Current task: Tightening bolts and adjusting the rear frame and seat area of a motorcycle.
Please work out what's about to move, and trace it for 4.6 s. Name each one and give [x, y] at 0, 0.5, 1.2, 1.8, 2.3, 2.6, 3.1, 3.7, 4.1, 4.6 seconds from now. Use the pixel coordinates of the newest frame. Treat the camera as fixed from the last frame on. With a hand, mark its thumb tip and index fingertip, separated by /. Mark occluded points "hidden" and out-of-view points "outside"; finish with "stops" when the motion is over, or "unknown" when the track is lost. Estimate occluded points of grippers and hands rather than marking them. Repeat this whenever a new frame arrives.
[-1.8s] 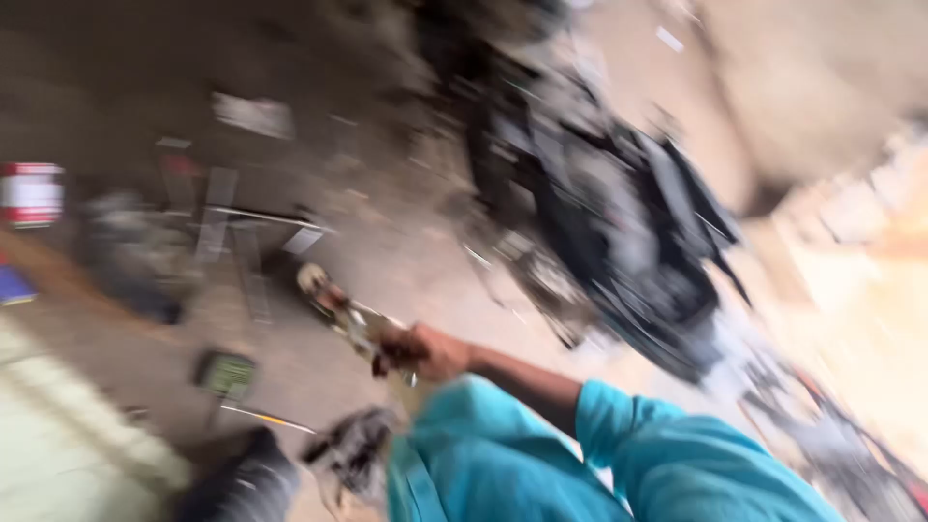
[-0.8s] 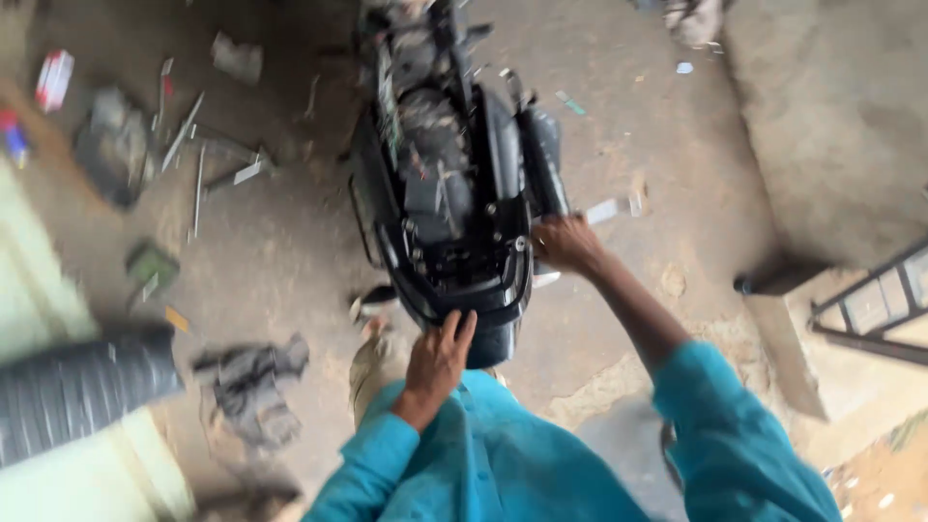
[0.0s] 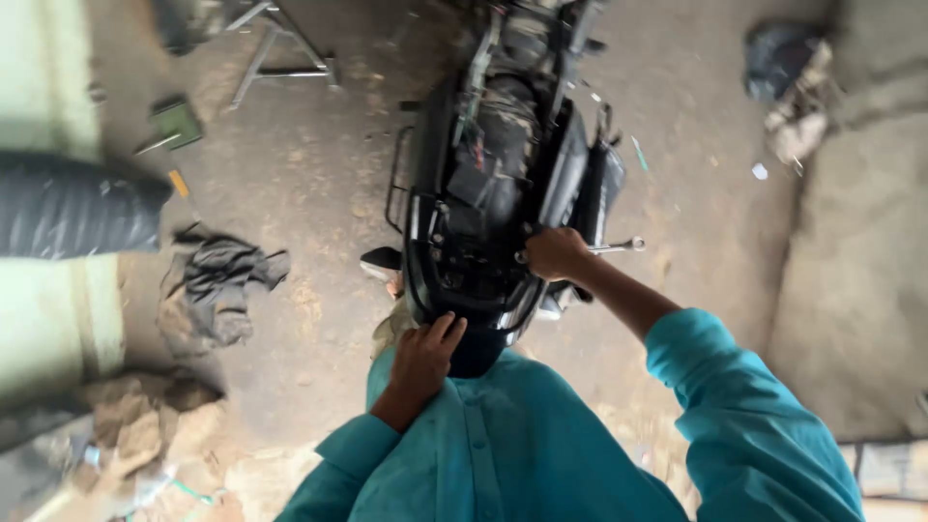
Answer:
silver ring spanner: [583, 251] [524, 193] [475, 142] [421, 150] [505, 181] [518, 181] [504, 222] [504, 208] [514, 148] [506, 145]
small black electrical box with wires: [468, 181] [468, 181] [468, 181] [468, 181] [468, 181] [468, 181] [472, 167] [458, 166] [453, 141] [453, 127]
left hand: [445, 349]/[464, 315] [448, 340]/[460, 312] [446, 342]/[459, 313] [443, 337]/[456, 317] [442, 338]/[455, 316] [447, 335]/[456, 312] [450, 221]/[436, 201] [451, 198]/[445, 175] [460, 180]/[447, 137] [447, 163]/[434, 128]
right hand: [541, 251]/[545, 251] [537, 218]/[533, 213] [479, 198]/[476, 193] [458, 196]/[460, 190] [478, 180]/[496, 198] [480, 182]/[508, 184] [471, 174]/[490, 179] [476, 169]/[493, 170] [494, 117]/[512, 133] [480, 101]/[496, 101]

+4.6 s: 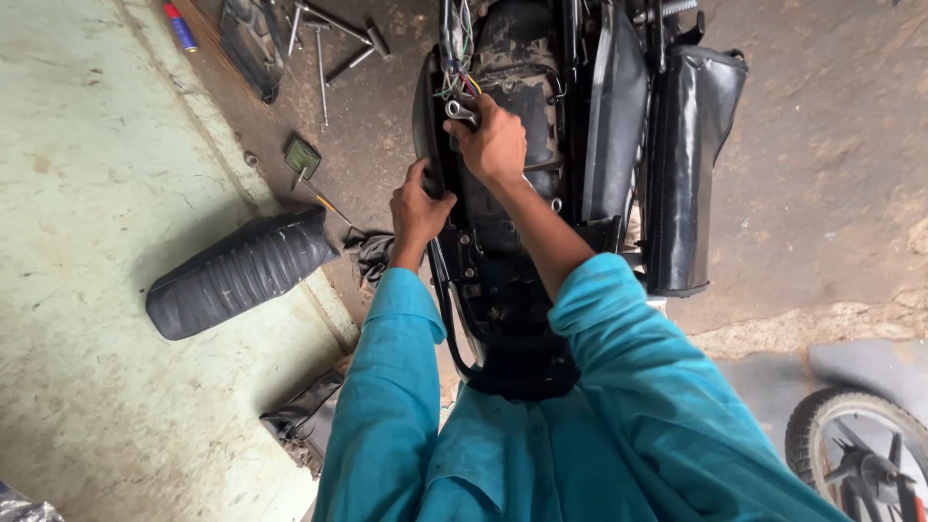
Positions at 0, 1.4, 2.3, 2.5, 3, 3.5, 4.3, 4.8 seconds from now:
silver ring spanner: [505, 157] [528, 156] [513, 132] [511, 131] [511, 128] [515, 146] stops
left hand: [452, 196]/[426, 159] [465, 195]/[434, 166] [468, 205]/[430, 151] stops
right hand: [447, 123]/[471, 105] [474, 172]/[471, 167] [464, 168]/[460, 138] [461, 171]/[458, 123] [464, 177]/[458, 127] [464, 179]/[469, 130] [467, 184]/[467, 158] [467, 193]/[471, 166]

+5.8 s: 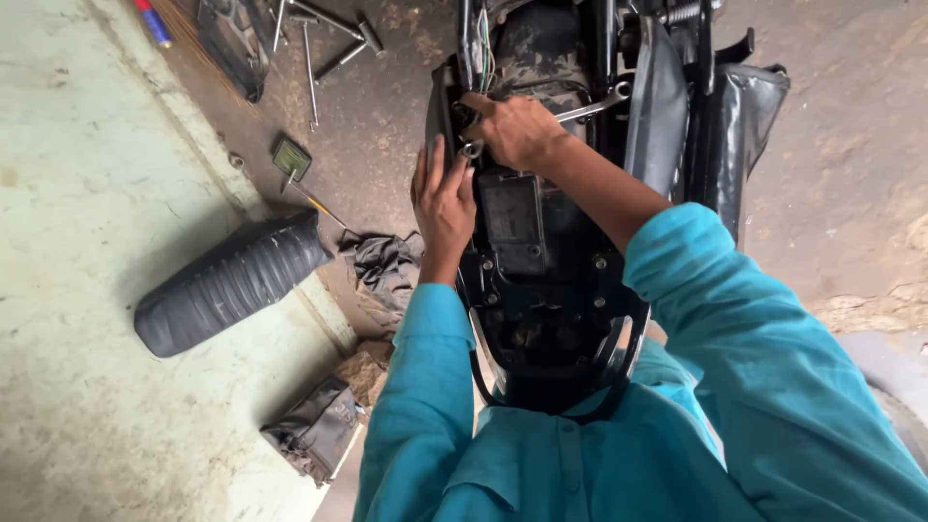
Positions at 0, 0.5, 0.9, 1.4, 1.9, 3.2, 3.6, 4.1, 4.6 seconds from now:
silver ring spanner: [551, 120] [618, 131] [648, 273] [516, 223] [521, 268] [543, 216] [487, 189] [520, 328] [490, 331]
left hand: [469, 171]/[463, 152] [460, 153]/[455, 150] [444, 236]/[428, 209] [517, 444]/[506, 403] [513, 424]/[521, 408] [517, 449]/[509, 407] [455, 389]/[450, 364] [552, 385]/[515, 336] [510, 388]/[484, 354]
right hand: [487, 128]/[464, 139] [546, 150]/[532, 122] [660, 269]/[618, 292] [486, 280]/[499, 275] [490, 266]/[503, 267] [480, 262]/[506, 255] [487, 263]/[501, 243] [478, 284]/[492, 275] [473, 275]/[481, 289]

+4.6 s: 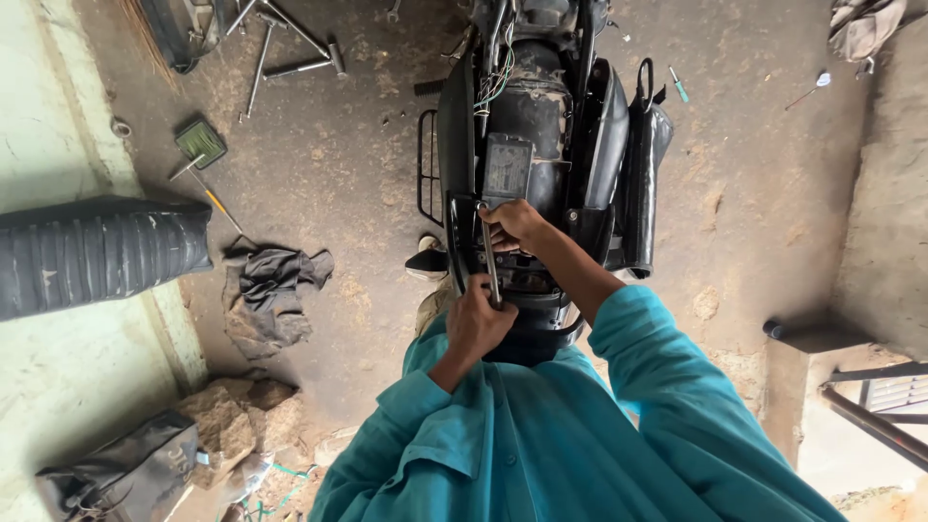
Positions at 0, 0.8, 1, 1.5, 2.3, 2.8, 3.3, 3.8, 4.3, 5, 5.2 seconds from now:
silver ring spanner: [490, 258] [455, 252] [434, 235] [454, 150] [513, 245] [450, 252] [445, 153] [538, 233] [437, 240] [526, 222] [525, 220]
left hand: [507, 305]/[484, 276] [436, 289]/[437, 279] [394, 254]/[400, 244] [448, 105]/[438, 88] [540, 304]/[551, 300] [426, 298]/[429, 293] [422, 105]/[421, 93] [570, 268]/[584, 265] [402, 279]/[412, 265] [486, 252]/[504, 249] [489, 255]/[500, 245]
right hand: [480, 210]/[481, 227] [646, 218]/[636, 226] [661, 225]/[651, 229] [703, 275]/[693, 278] [684, 293]/[677, 294] [625, 264]/[620, 255] [588, 255]/[621, 207] [587, 256]/[619, 206] [587, 256]/[621, 205] [549, 200]/[533, 201] [547, 201]/[536, 200]

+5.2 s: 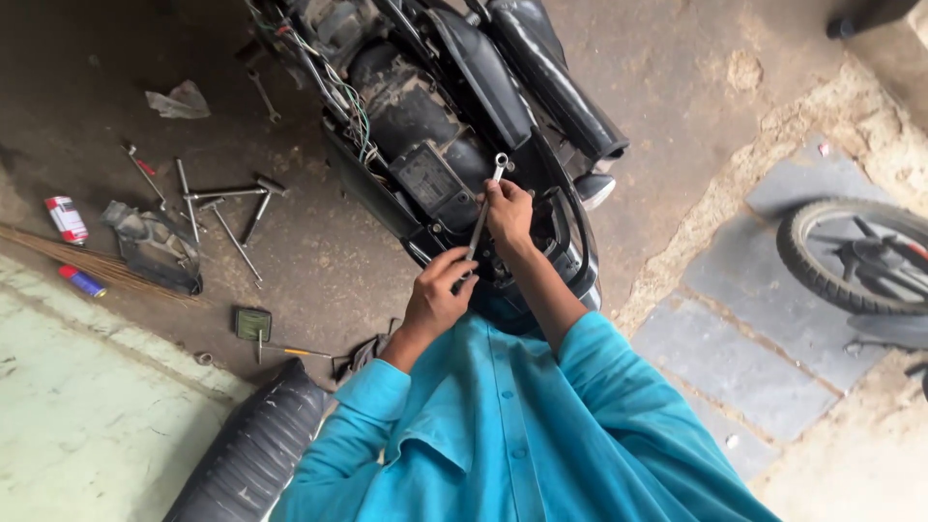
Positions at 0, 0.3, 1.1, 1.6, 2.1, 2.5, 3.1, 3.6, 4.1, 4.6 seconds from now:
silver ring spanner: [481, 218] [478, 217] [506, 101] [571, 199] [463, 196] [508, 103] [511, 217] [464, 174] [476, 236] [473, 221]
left hand: [473, 278]/[475, 263] [461, 265]/[454, 248] [518, 41]/[510, 33] [612, 234]/[616, 219] [420, 237]/[427, 233] [514, 45]/[518, 40] [513, 283]/[510, 291] [438, 215]/[432, 214] [442, 258]/[437, 269] [444, 235]/[435, 240]
right hand: [489, 180]/[482, 185] [493, 184]/[486, 188] [657, 261]/[635, 254] [709, 275]/[688, 267] [712, 251]/[693, 247] [723, 290]/[704, 283] [694, 257]/[675, 246] [615, 247]/[598, 239] [503, 205]/[491, 209] [506, 199]/[490, 202]

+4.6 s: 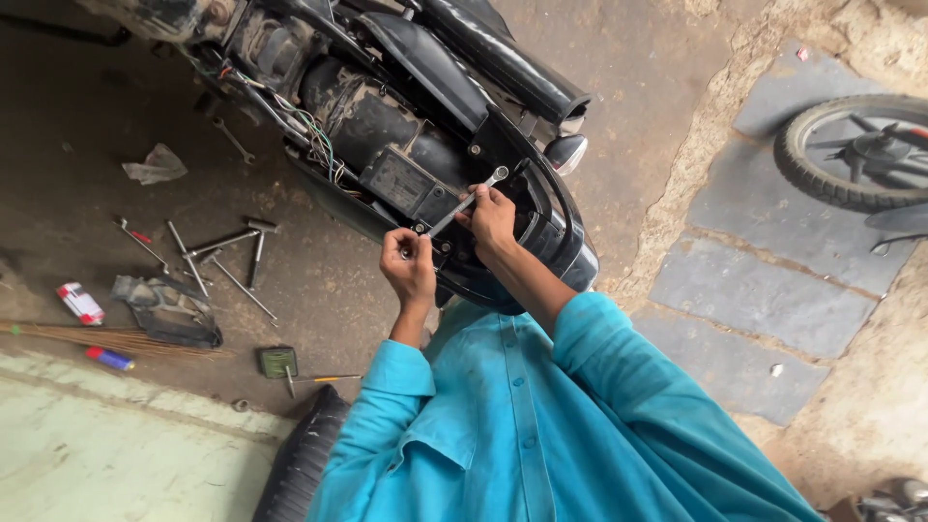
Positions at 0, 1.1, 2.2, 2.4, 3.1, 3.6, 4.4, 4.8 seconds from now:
silver ring spanner: [454, 213] [570, 184] [462, 214] [445, 173] [572, 198] [518, 234] [488, 116] [564, 192]
left hand: [428, 234]/[421, 241] [627, 195]/[626, 189] [423, 257]/[435, 251] [399, 171]/[403, 161] [611, 230]/[621, 211] [515, 295]/[526, 288] [493, 48]/[484, 36] [625, 223]/[630, 212]
right hand: [482, 184]/[467, 191] [690, 230]/[673, 232] [679, 232]/[666, 235] [694, 240]/[682, 242] [719, 238]/[710, 243] [524, 165]/[517, 171] [538, 173]/[533, 167] [684, 184]/[682, 181]

